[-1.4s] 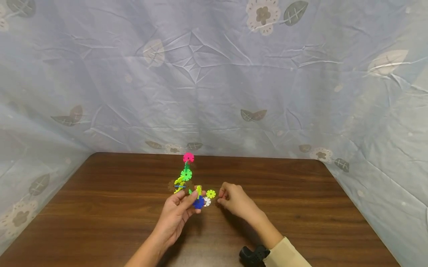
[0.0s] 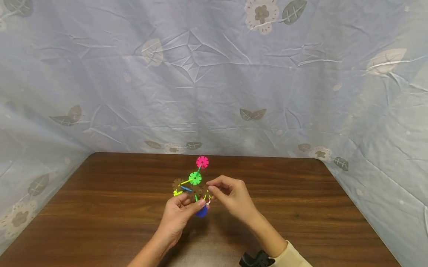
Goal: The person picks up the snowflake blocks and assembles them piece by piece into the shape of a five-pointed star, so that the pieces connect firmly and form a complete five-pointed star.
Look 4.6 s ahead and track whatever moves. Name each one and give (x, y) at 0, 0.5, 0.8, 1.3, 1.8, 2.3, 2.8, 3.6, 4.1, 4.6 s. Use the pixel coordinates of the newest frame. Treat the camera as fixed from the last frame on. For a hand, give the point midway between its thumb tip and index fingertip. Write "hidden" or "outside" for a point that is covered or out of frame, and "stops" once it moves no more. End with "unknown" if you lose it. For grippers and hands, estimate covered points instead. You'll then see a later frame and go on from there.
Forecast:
multicolored snowflake block star assembly: (193, 187) (191, 183) (190, 180) (181, 179) (163, 171) (165, 173) (177, 180) (182, 183) (184, 183) (181, 181)
brown snowflake disc: (203, 191) (202, 190) (198, 189) (189, 188) (171, 180) (173, 182) (186, 189) (190, 192) stops
light blue, green and brown block piece: hidden hidden hidden hidden (179, 202) (181, 203) (191, 197) (195, 201) (200, 202) (209, 191)
left hand: (204, 197) (200, 193) (195, 187) (184, 185) (167, 177) (169, 178) (181, 185) (186, 188) (189, 189) (185, 187)
right hand: (207, 187) (206, 185) (202, 187) (197, 188) (181, 200) (187, 194) (199, 194) (196, 201) (197, 201) (204, 190)

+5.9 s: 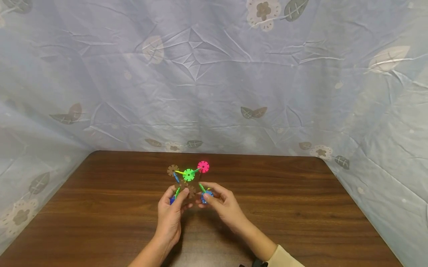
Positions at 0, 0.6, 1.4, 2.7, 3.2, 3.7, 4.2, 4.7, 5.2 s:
multicolored snowflake block star assembly: (183, 180) (184, 182) (187, 180) (191, 178) (178, 171) (171, 167) (181, 169) (188, 173) (190, 174)
brown snowflake disc: (191, 191) (192, 195) (194, 192) (191, 190) (179, 182) (171, 177) (181, 180) (187, 186) (191, 188)
light blue, green and brown block piece: (206, 197) (207, 196) (207, 198) (201, 201) (190, 193) (182, 188) (190, 193) (196, 198) (201, 201)
white snowflake disc: (207, 200) (207, 200) (207, 200) (207, 200) (207, 200) (210, 200) (217, 205) (210, 188) (207, 183)
left hand: (188, 187) (189, 189) (186, 183) (200, 191) (188, 182) (181, 177) (189, 181) (197, 186) (202, 191)
right hand: (200, 189) (201, 190) (200, 191) (197, 196) (210, 194) (207, 202) (214, 205) (210, 187) (210, 181)

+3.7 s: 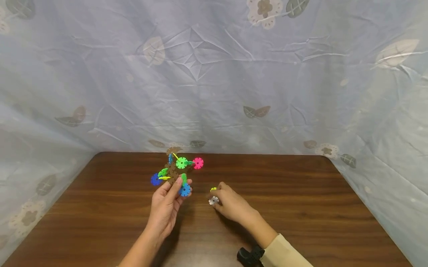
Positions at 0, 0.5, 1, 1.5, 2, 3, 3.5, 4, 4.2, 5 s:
multicolored snowflake block star assembly: (174, 168) (183, 170) (191, 174) (193, 174) (195, 176) (197, 174) (193, 177) (179, 176) (168, 171) (174, 174)
brown snowflake disc: (174, 178) (184, 181) (190, 186) (194, 188) (195, 189) (195, 187) (189, 189) (175, 184) (164, 180) (170, 183)
light blue, green and brown block piece: (185, 188) (193, 194) (199, 199) (204, 202) (205, 205) (203, 204) (193, 207) (178, 202) (169, 198) (174, 200)
white snowflake disc: (213, 200) (221, 206) (212, 189) (210, 183) (208, 186) (206, 186) (199, 192) (186, 187) (175, 182) (181, 185)
yellow multi-disc block piece: (183, 189) (183, 189) (183, 189) (183, 189) (183, 189) (183, 189) (183, 189) (183, 189) (183, 189) (190, 197)
left hand: (184, 177) (192, 182) (200, 187) (205, 191) (204, 193) (204, 192) (197, 187) (183, 182) (174, 176) (179, 181)
right hand: (210, 202) (218, 206) (213, 188) (212, 182) (209, 183) (208, 183) (201, 189) (204, 179) (202, 181) (196, 196)

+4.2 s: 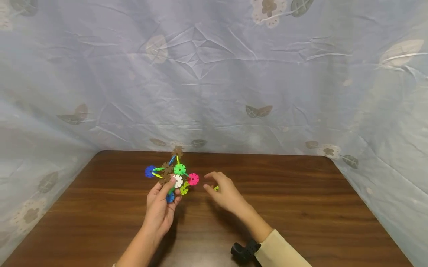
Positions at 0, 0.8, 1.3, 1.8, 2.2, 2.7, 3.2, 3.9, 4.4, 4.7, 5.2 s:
multicolored snowflake block star assembly: (170, 170) (176, 173) (182, 175) (191, 176) (193, 176) (195, 178) (198, 183) (198, 177) stops
brown snowflake disc: (165, 179) (172, 182) (179, 183) (188, 185) (190, 187) (191, 189) (194, 194) (193, 187) (193, 185) (193, 188) (193, 190)
light blue, green and brown block piece: (171, 197) (175, 199) (183, 202) (193, 203) (194, 203) (196, 206) (200, 213) (198, 206) (198, 204) (195, 203) (190, 201)
white snowflake disc: (177, 181) (183, 184) (190, 187) (200, 188) (202, 189) (204, 192) (208, 197) (207, 191) (206, 190) (207, 193) (206, 194)
yellow multi-disc block piece: (185, 189) (192, 196) (216, 195) (231, 191) (231, 187) (225, 195) (229, 199) (225, 190) (225, 188) (224, 191) (224, 194)
left hand: (176, 175) (181, 180) (188, 182) (198, 183) (199, 183) (201, 185) (205, 190) (204, 183) stops
right hand: (203, 180) (198, 195) (213, 201) (226, 186) (222, 186) (220, 189) (221, 194) (220, 187) (220, 186) (218, 188) (217, 191)

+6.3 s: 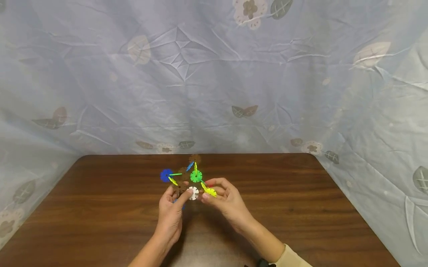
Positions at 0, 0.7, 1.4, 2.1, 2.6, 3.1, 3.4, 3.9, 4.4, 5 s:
multicolored snowflake block star assembly: (187, 177) (192, 181) (197, 176) (194, 178) (187, 173) (183, 171) (184, 172) (187, 174) (193, 176) (196, 178)
brown snowflake disc: (179, 188) (184, 186) (187, 178) (184, 179) (177, 173) (172, 171) (173, 171) (176, 173) (184, 176) (186, 180)
light blue, green and brown block piece: (182, 205) (183, 205) (184, 191) (181, 189) (174, 186) (170, 184) (170, 184) (172, 185) (177, 187) (178, 189)
white snowflake disc: (193, 193) (195, 194) (196, 187) (191, 189) (183, 184) (180, 182) (180, 182) (183, 185) (190, 189) (192, 192)
yellow multi-disc block piece: (209, 191) (210, 198) (209, 194) (202, 202) (195, 196) (191, 194) (192, 195) (195, 197) (201, 201) (203, 204)
yellow snowflake disc: (205, 191) (205, 191) (205, 191) (205, 191) (205, 191) (205, 191) (206, 192) (216, 176) (203, 184) (201, 189)
left hand: (190, 184) (194, 186) (196, 188) (199, 190) (192, 184) (187, 182) (188, 183) (192, 184) (199, 189) (202, 193)
right hand: (205, 188) (204, 190) (207, 185) (206, 187) (211, 178) (204, 190) (205, 192) (216, 174) (205, 181) (201, 187)

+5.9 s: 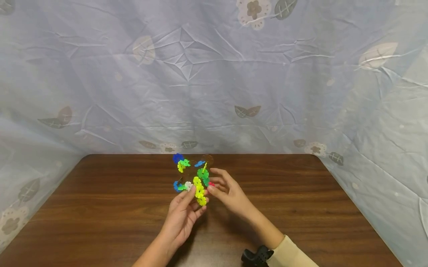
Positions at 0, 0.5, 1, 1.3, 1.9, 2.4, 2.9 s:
multicolored snowflake block star assembly: (192, 175) (194, 175) (194, 176) (195, 178) (194, 180) (194, 181) (196, 184)
light blue, green and brown block piece: (178, 186) (179, 186) (175, 184) (174, 184) (170, 183) (170, 183) (172, 185)
yellow multi-disc block piece: (201, 197) (200, 199) (193, 203) (191, 206) (190, 206) (190, 209) (192, 211)
yellow snowflake disc: (197, 182) (198, 184) (197, 187) (196, 190) (196, 190) (198, 192) (200, 195)
right hand: (209, 177) (206, 183) (207, 185) (208, 189) (206, 193) (206, 195) (207, 197)

